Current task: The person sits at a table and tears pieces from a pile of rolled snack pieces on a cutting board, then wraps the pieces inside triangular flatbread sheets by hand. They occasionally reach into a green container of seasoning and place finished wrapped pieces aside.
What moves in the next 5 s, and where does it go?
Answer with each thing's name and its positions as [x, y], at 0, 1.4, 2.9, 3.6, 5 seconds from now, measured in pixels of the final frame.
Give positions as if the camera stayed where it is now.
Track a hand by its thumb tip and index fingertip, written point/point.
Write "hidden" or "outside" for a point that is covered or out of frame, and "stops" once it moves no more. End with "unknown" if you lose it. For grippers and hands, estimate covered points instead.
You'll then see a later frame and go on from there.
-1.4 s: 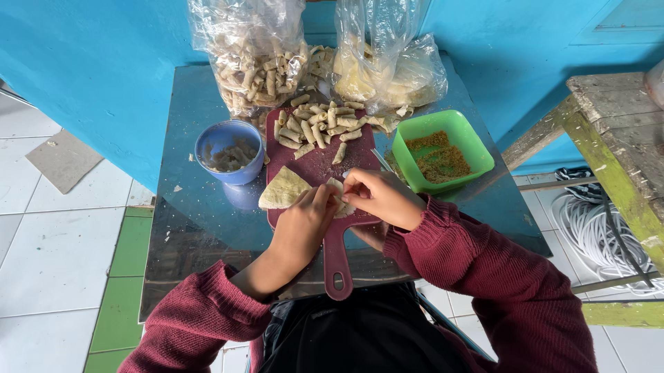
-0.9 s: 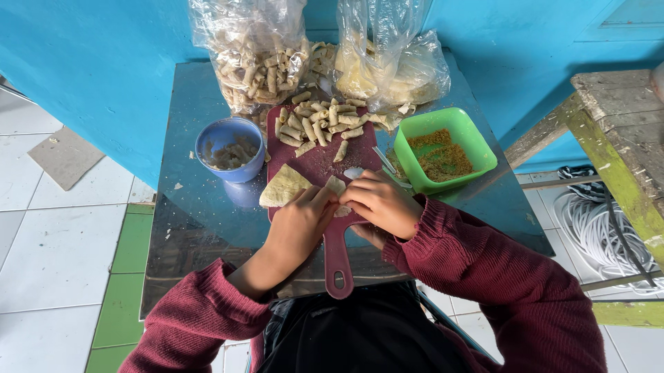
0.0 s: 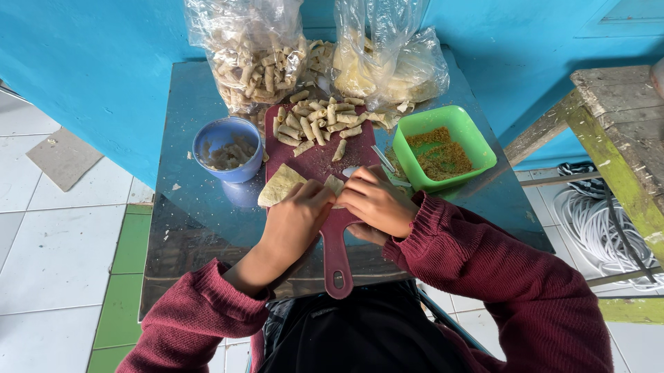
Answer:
blue plastic cup: [228, 150] [228, 150] [228, 150] [228, 150] [309, 152]
triangular flatbread wrapper: [334, 190] [333, 191] hidden [313, 169] [313, 169]
triangular flatbread wrapper: hidden hidden hidden [267, 149] [333, 201]
left hand: [328, 206]/[329, 200] [331, 200]/[326, 191] [297, 186]/[292, 182] [263, 142]/[254, 151] [319, 196]/[310, 149]
right hand: [347, 216]/[345, 204] [344, 199]/[341, 193] [322, 174]/[318, 172] [361, 188]/[356, 180] [320, 166]/[323, 156]

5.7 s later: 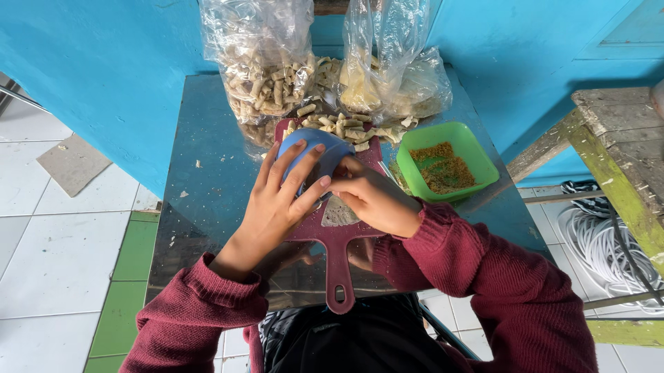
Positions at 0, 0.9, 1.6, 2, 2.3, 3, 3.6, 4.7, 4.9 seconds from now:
blue plastic cup: [314, 159] [318, 158] [311, 154] [250, 142] [233, 157] [228, 159] stops
white plastic spoon: hidden hidden [333, 182] [360, 169] [357, 181] [345, 189] [365, 172] [384, 196] [384, 196]
triangular flatbread wrapper: [338, 212] [338, 212] [338, 212] [338, 212] [338, 212] [347, 212] [351, 212] [356, 213] [350, 215]
left hand: [319, 196]/[329, 175] [312, 198]/[327, 161] [310, 194]/[324, 161] [282, 167]/[207, 115] [261, 178]/[190, 119] [329, 231]/[340, 217] [336, 227]/[338, 217] [341, 234]/[360, 214] [332, 217]/[331, 205]
right hand: [337, 194]/[321, 189] [339, 199]/[318, 190] [347, 182]/[326, 174] [381, 180]/[346, 174] [378, 194]/[344, 181] [365, 209]/[345, 190] [391, 195]/[378, 174] [435, 193]/[419, 175] [432, 191]/[418, 178]

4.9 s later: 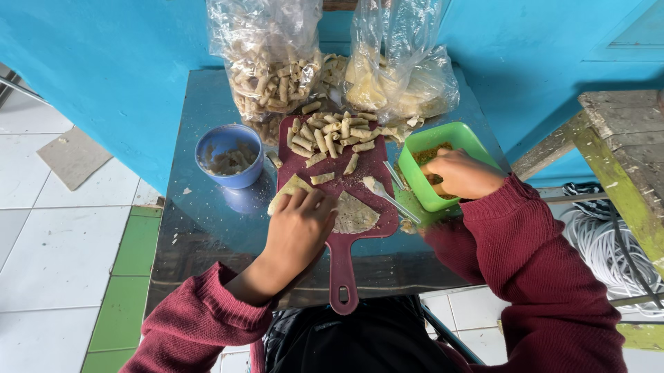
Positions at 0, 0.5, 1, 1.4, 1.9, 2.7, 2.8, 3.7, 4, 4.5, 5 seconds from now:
left hand: [335, 216]/[333, 204] [342, 217]/[329, 211] [340, 221]/[332, 216] [355, 232]/[332, 214] [343, 225]/[331, 211] [346, 227]/[331, 209] [351, 230]/[332, 207] [354, 227]/[332, 206] [354, 227]/[332, 208] [343, 217]/[334, 204] [351, 224]/[348, 212]
right hand: [435, 192]/[421, 178] [438, 166]/[439, 162] [349, 221]/[350, 217] [355, 222]/[355, 219] [402, 174]/[401, 166] [399, 183]/[402, 181] [367, 206]/[372, 203] [356, 216]/[358, 214] [350, 219]/[356, 214] [372, 217]/[383, 208] [372, 221]/[376, 204]

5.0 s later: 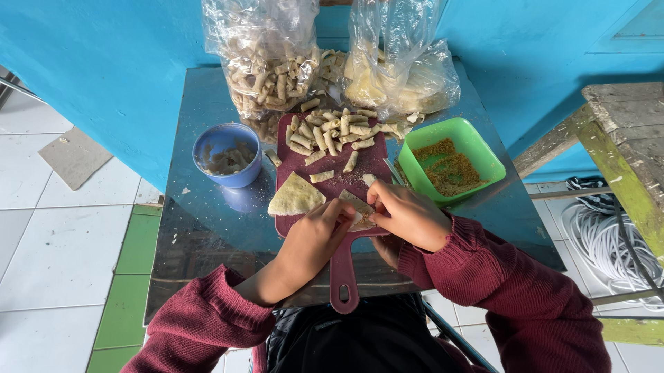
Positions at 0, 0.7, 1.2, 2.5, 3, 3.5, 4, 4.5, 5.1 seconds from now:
triangular flatbread wrapper: [357, 212] [350, 212] [348, 209] [345, 202] [346, 199] [351, 196] [350, 199] [346, 195] [340, 192]
left hand: [351, 221]/[348, 210] [350, 225]/[342, 206] [344, 238]/[342, 220] [343, 219]/[338, 210] [345, 218]/[343, 206] [349, 208]/[346, 202] [339, 207]/[343, 196] [344, 202]/[339, 194] [303, 190]/[308, 179]
right hand: [373, 218]/[376, 201] [357, 217]/[353, 202] [357, 226]/[356, 219] [358, 219]/[355, 212] [361, 221]/[359, 210] [362, 217]/[361, 207] [363, 211]/[360, 198] [358, 203]/[352, 195] [357, 198]/[342, 181]

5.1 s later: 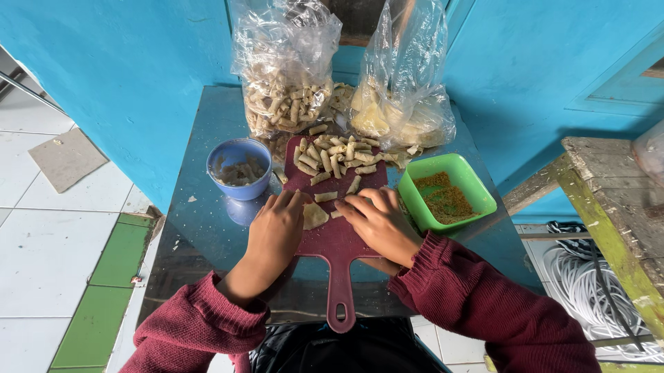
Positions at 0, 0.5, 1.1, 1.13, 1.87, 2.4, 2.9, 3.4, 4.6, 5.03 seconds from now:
white plastic spoon: [377, 206] [377, 206] [377, 206] [377, 206] [375, 206] [367, 209] [354, 210] [361, 195] [395, 210] [395, 210]
triangular flatbread wrapper: [337, 214] [353, 165] [359, 175] stops
triangular flatbread wrapper: hidden hidden [302, 208] [301, 206] [330, 218] [350, 227] stops
left hand: [301, 210]/[307, 200] [329, 222]/[319, 213] [293, 193]/[284, 189] [289, 190]/[281, 186] [347, 213]/[338, 206] [338, 252]/[352, 235] [337, 254]/[352, 237] [337, 252]/[352, 236] [335, 239]/[335, 232] [334, 237]/[330, 232]
right hand: [353, 222]/[340, 204] [359, 187]/[352, 170] [340, 237]/[320, 225] [340, 237]/[320, 225] [380, 220]/[378, 210] [381, 221]/[374, 207] [362, 243]/[348, 212] [368, 219]/[354, 198] [438, 206]/[436, 207] [431, 215]/[424, 211]

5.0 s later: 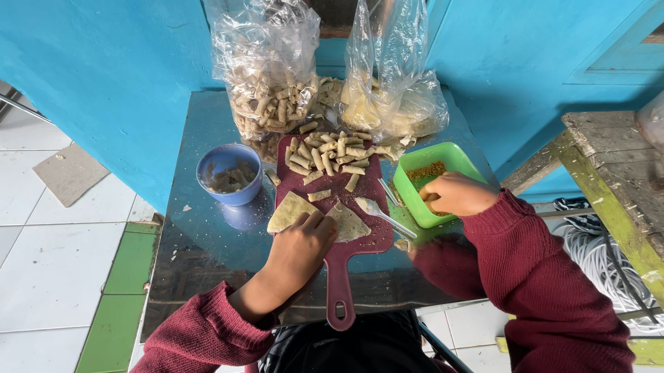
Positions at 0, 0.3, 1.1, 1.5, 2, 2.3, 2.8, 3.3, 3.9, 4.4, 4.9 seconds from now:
left hand: [334, 233]/[329, 228] [332, 235]/[328, 228] [327, 233]/[317, 227] [328, 230]/[319, 226] [339, 239]/[322, 223] [340, 236]/[323, 223] [329, 229]/[320, 221] [335, 224]/[330, 216] [344, 235]/[334, 218] [336, 246]/[334, 231] [339, 240]/[333, 229]
right hand: [431, 204]/[425, 200] [432, 200]/[417, 196] [434, 171]/[434, 168] [391, 186]/[396, 186] [345, 234]/[339, 226] [341, 233]/[342, 227] [345, 229]/[350, 224] [366, 229]/[371, 220] [350, 229]/[349, 219] [353, 246]/[347, 233] [350, 232]/[348, 229]

